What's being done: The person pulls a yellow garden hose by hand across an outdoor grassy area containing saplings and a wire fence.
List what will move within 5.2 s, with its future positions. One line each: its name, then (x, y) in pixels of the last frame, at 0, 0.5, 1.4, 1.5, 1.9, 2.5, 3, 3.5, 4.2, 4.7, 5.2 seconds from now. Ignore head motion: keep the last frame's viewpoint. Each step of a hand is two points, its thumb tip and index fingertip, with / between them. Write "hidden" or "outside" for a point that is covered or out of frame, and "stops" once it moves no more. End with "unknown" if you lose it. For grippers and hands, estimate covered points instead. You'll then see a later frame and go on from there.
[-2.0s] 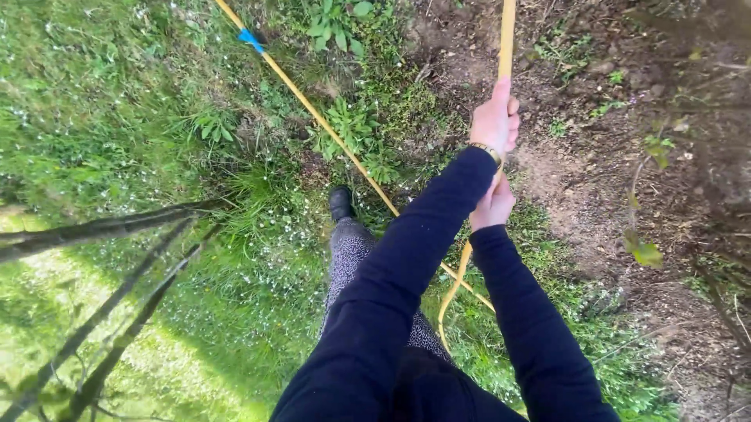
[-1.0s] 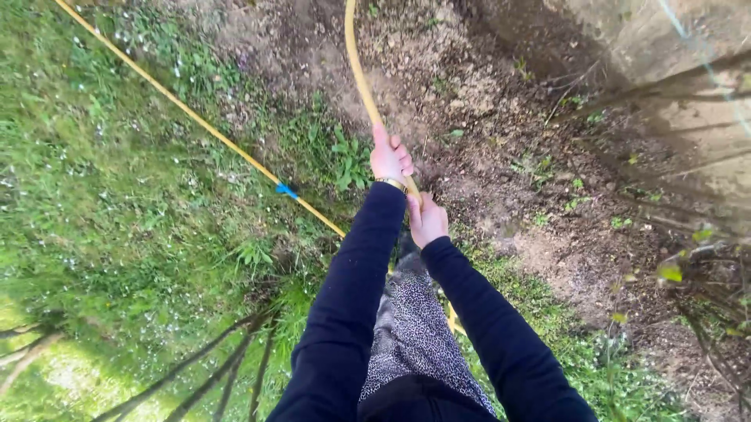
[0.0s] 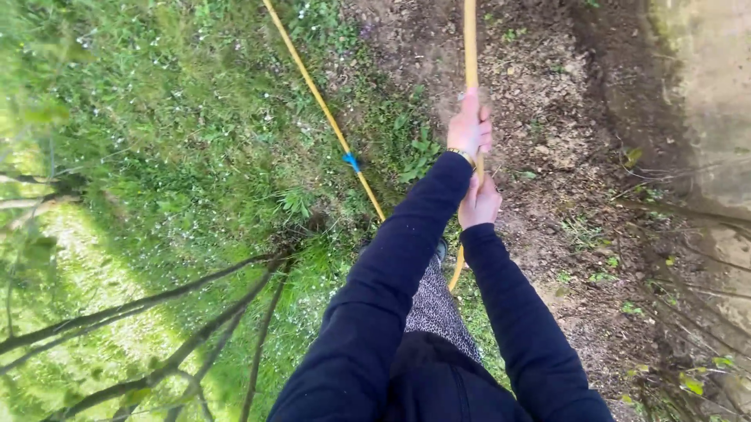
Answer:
yellow garden hose: (480, 166) (438, 159) (438, 113) (439, 102) (447, 110) (448, 181) (399, 142) (374, 49) outside outside outside
left hand: (468, 89)/(484, 117) (421, 81)/(438, 110) (424, 17)/(439, 54) outside/(442, 32) (448, 1)/(455, 45) (460, 100)/(457, 134) (368, 62)/(379, 96) outside/(342, 0) outside outside outside
right hand: (476, 174)/(474, 178) (436, 168)/(434, 175) (432, 122)/(438, 124) (434, 107)/(436, 111) (442, 115)/(444, 121) (444, 185)/(443, 193) (398, 149)/(407, 158) (369, 50)/(382, 60) outside outside outside

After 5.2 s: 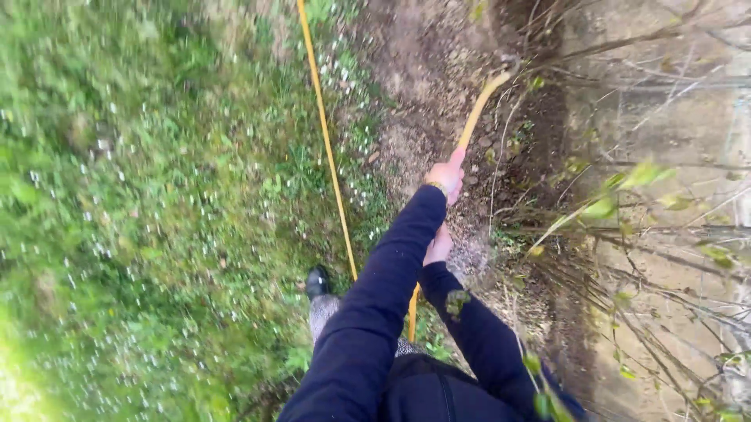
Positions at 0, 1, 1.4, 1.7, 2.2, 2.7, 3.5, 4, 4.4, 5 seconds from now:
yellow garden hose: (447, 206) (484, 73) (468, 89) (472, 89) (448, 99) (439, 167) (439, 122) (441, 36) outside outside
left hand: (465, 152)/(463, 181) outside/(508, 23) (501, 33)/(493, 58) (509, 33)/(496, 57) (493, 48)/(475, 70) (476, 132)/(473, 161) (475, 73)/(467, 92) outside outside outside
right hand: (439, 216)/(430, 208) (477, 82)/(469, 91) (467, 84)/(452, 105) (471, 81)/(457, 104) (449, 90)/(433, 111) (438, 160)/(419, 174) (437, 120)/(424, 139) (427, 46)/(429, 51) outside outside

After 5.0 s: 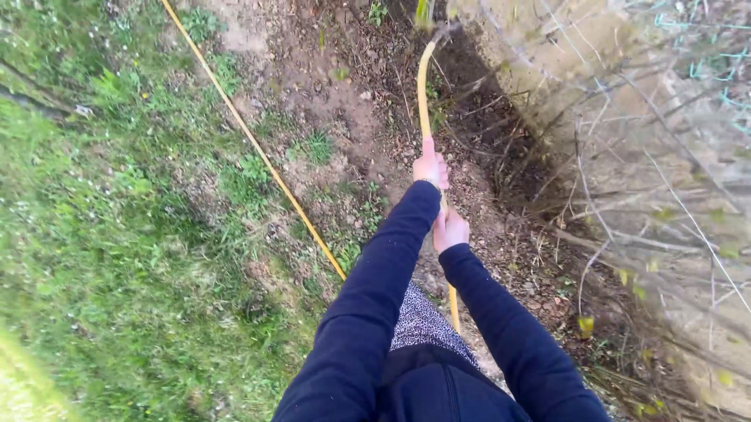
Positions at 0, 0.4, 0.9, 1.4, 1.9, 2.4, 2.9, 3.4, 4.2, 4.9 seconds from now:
yellow garden hose: (444, 202) (416, 135) (419, 119) (417, 136) (411, 165) (422, 201) (427, 215) (385, 161) (281, 111) outside
left hand: (428, 136)/(436, 164) (389, 74)/(401, 88) (399, 70)/(404, 73) (396, 74)/(411, 89) (398, 106)/(407, 126) (421, 140)/(425, 164) (434, 155)/(437, 179) (358, 97)/(371, 121) (236, 38)/(246, 68) outside
right hand: (440, 213)/(443, 216) (414, 145)/(417, 154) (421, 118)/(423, 135) (415, 137)/(417, 154) (411, 166)/(413, 183) (418, 204)/(417, 224) (425, 210)/(422, 224) (383, 166)/(392, 180) (286, 125)/(304, 136) outside

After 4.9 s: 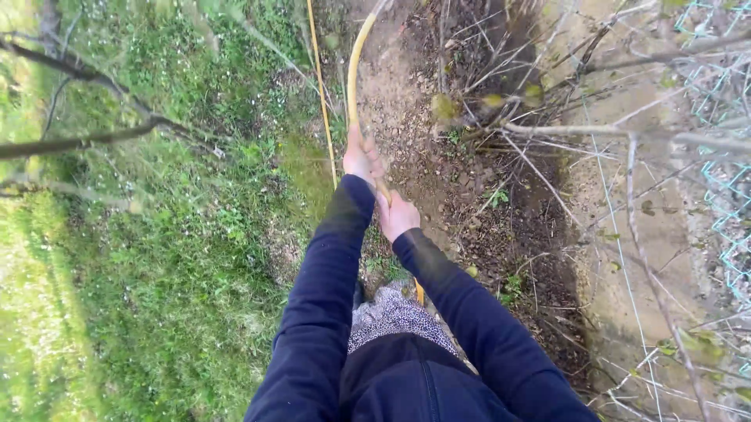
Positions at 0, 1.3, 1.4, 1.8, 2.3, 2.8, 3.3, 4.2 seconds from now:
yellow garden hose: (383, 190) (417, 26) (408, 22) (399, 24) (408, 73) (390, 67) (381, 73) (332, 31)
left hand: (351, 123)/(359, 153) outside outside outside (422, 18)/(424, 39) (420, 18)/(415, 42) (411, 35)/(405, 49) outside
right hand: (379, 197)/(388, 202) (410, 31)/(413, 50) (405, 26)/(408, 43) (395, 27)/(398, 42) (402, 74)/(401, 87) (385, 69)/(385, 80) (372, 74)/(375, 87) (326, 36)/(333, 56)

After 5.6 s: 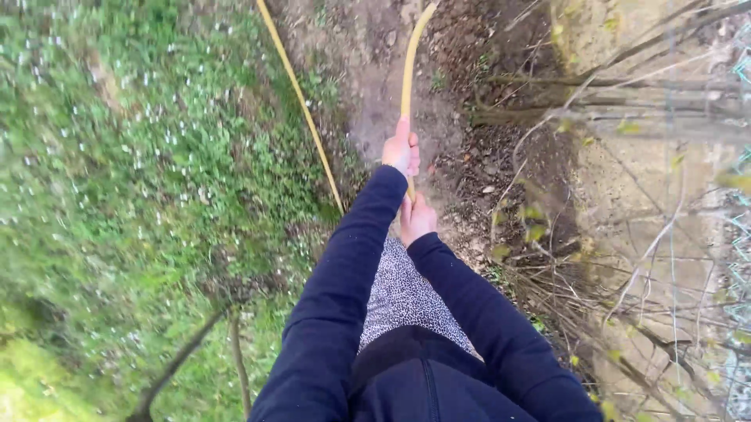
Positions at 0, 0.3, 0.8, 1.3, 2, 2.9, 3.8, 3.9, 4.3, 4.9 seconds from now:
yellow garden hose: (411, 188) (440, 133) (442, 18) outside outside outside outside outside outside outside
left hand: (405, 118)/(412, 145) (446, 52)/(452, 79) outside outside outside outside outside outside outside outside
right hand: (405, 197)/(410, 206) (433, 142)/(434, 153) (435, 29)/(431, 52) (426, 3)/(421, 23) (403, 14)/(399, 31) outside outside outside outside outside

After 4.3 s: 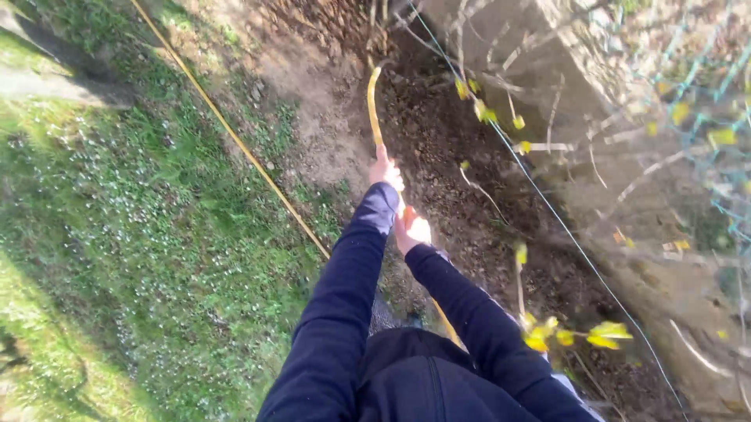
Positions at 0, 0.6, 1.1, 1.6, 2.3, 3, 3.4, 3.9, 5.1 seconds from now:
yellow garden hose: (400, 205) (357, 127) (349, 121) (292, 47) (271, 51) (232, 82) (177, 104) (117, 68) (135, 104)
left hand: (386, 150)/(397, 160) (328, 60)/(347, 82) (315, 55)/(336, 79) outside outside/(251, 0) (165, 25)/(196, 43) (96, 80)/(128, 84) (20, 42)/(59, 50) (54, 85)/(87, 92)
right hand: (396, 215)/(403, 218) (353, 138)/(357, 148) (342, 126)/(349, 139) (283, 43)/(295, 58) (274, 65)/(284, 72) (234, 92)/(250, 98) (183, 114)/(198, 115) (124, 79)/(146, 83) (144, 111)/(161, 112)

